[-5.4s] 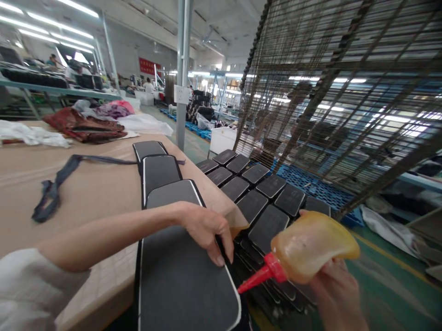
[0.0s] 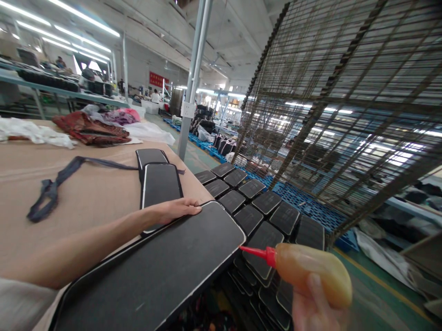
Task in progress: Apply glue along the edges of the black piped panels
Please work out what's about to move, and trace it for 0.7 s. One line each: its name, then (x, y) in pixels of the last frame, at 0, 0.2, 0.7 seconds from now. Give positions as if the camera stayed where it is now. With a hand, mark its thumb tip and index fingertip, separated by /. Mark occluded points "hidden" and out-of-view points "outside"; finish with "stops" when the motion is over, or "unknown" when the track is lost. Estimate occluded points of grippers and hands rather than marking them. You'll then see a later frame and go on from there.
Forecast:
right hand: (309, 273)/(323, 267) (310, 272)/(316, 273) (304, 272)/(317, 263)

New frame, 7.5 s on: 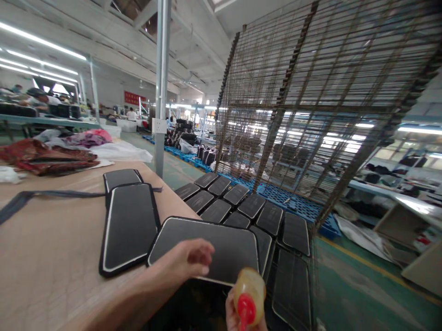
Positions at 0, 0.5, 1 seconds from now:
black panel with white piping: (211, 246) (206, 257) (177, 274)
left hand: (211, 279)/(214, 259) (223, 238)/(236, 226) (197, 248)/(222, 242)

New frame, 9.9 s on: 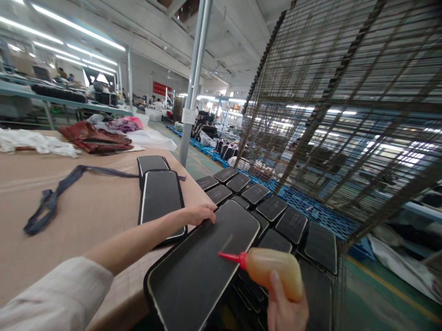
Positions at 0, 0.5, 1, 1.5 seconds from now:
glue bottle with red nozzle: (271, 270) (291, 250) (292, 255) (297, 265)
right hand: (274, 274)/(284, 270) (295, 252)/(308, 252) (291, 260)/(312, 258) (299, 272)/(314, 269)

